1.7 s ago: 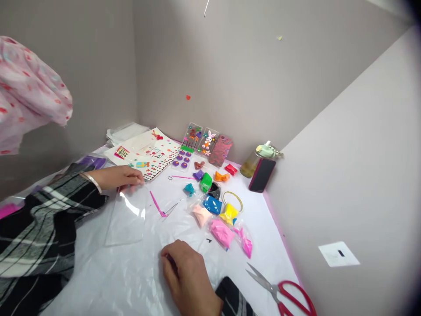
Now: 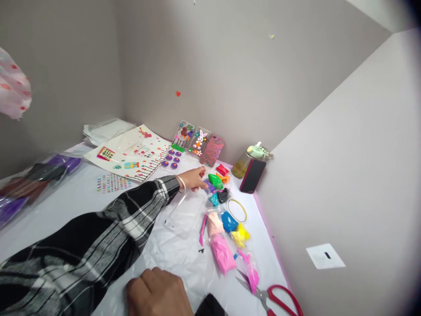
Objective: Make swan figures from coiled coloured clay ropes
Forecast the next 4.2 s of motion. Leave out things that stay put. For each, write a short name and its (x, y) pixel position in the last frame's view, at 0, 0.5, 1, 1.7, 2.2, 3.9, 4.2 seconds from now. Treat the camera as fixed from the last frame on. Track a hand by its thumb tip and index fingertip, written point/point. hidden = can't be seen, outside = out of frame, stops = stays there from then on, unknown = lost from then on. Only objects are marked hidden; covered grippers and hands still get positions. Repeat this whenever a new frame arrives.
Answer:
mauve clay rope: hidden hidden hidden outside (76, 302) (86, 312) (120, 273)
left hand: (207, 182)/(206, 178) (108, 215)/(118, 190) outside/(13, 204) outside outside/(87, 264) outside/(106, 309) (129, 308)/(143, 236)
right hand: (127, 292)/(130, 300) (134, 283)/(128, 287) (114, 307)/(107, 285) (147, 253)/(140, 237) (149, 249)/(144, 233) (152, 252)/(147, 239) (160, 245)/(156, 234)

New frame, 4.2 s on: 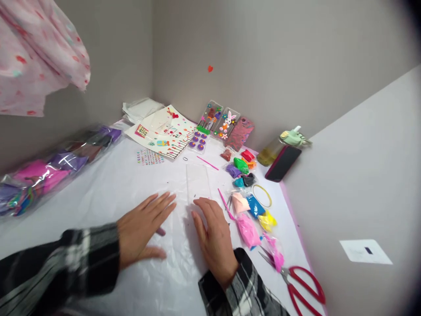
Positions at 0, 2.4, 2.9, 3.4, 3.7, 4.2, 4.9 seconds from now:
mauve clay rope: (158, 230) (147, 230) (147, 230) (147, 230) hidden hidden hidden

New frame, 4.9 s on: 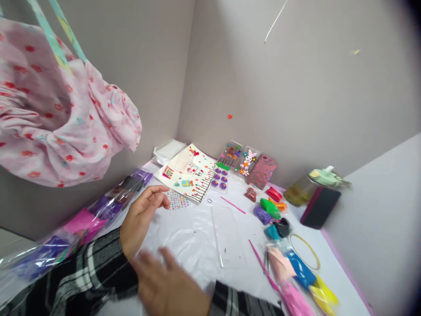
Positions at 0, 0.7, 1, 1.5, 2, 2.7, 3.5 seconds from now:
mauve clay rope: hidden (173, 259) (172, 264) (171, 272) (171, 280) hidden hidden
left hand: (162, 191)/(168, 190) (162, 191)/(167, 191) (162, 190)/(166, 190) (163, 192)/(168, 192) (167, 196)/(169, 195) (146, 182)/(147, 179) (156, 191)/(159, 187)
right hand: (131, 312)/(129, 270) (162, 275)/(165, 225) outside/(142, 256) (149, 292)/(141, 258) (175, 297)/(169, 277) (139, 311)/(153, 242) (133, 311)/(153, 239)

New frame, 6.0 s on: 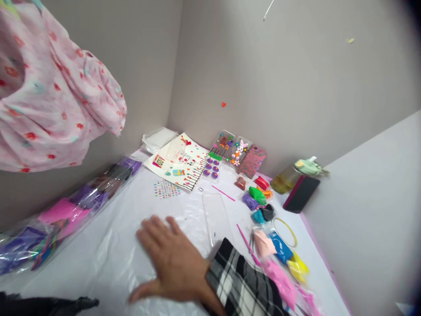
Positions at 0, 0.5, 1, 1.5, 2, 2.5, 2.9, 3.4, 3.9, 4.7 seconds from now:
mauve clay rope: hidden hidden (171, 253) (173, 261) (176, 271) (178, 262) (180, 256) hidden hidden hidden
right hand: (128, 295)/(141, 228) (125, 292)/(143, 222) (159, 267)/(163, 215) (125, 315)/(135, 240) (195, 228)/(188, 194) (138, 310)/(149, 237) (180, 252)/(178, 209) (142, 289)/(155, 226) (139, 297)/(151, 232) (150, 296)/(159, 233)

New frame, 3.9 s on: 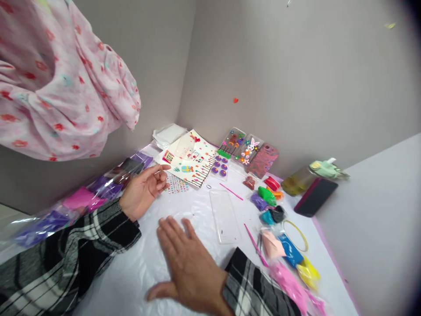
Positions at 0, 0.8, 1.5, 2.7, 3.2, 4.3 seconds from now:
left hand: (160, 167)/(168, 167) (161, 168)/(169, 168) (160, 167)/(169, 168) (158, 168)/(169, 169) (162, 167)/(171, 170) (210, 223)/(207, 206)
right hand: (149, 285)/(160, 225) (159, 285)/(168, 227) (153, 262)/(166, 212) (170, 258)/(177, 206) (178, 249)/(181, 205) (250, 250)/(245, 240)

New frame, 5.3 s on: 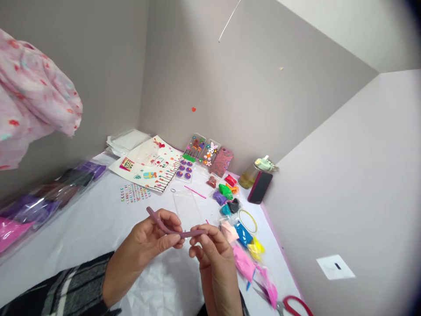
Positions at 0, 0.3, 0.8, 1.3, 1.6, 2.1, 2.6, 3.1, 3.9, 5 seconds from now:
left hand: (182, 234)/(179, 228) (180, 235)/(178, 218) (182, 236)/(179, 226) (182, 237)/(179, 226) (181, 237)/(178, 229) (182, 238)/(183, 233) (185, 238)/(185, 240) (183, 237)/(183, 240) (179, 235)/(179, 239) (182, 246)/(180, 246)
right hand: (200, 233)/(196, 230) (200, 234)/(199, 229) (199, 236)/(198, 232) (195, 238)/(193, 242) (192, 243)/(189, 238) (185, 247)/(185, 242) (182, 249)/(183, 244) (188, 244)/(188, 236) (195, 239)/(193, 237) (180, 250)/(178, 236)

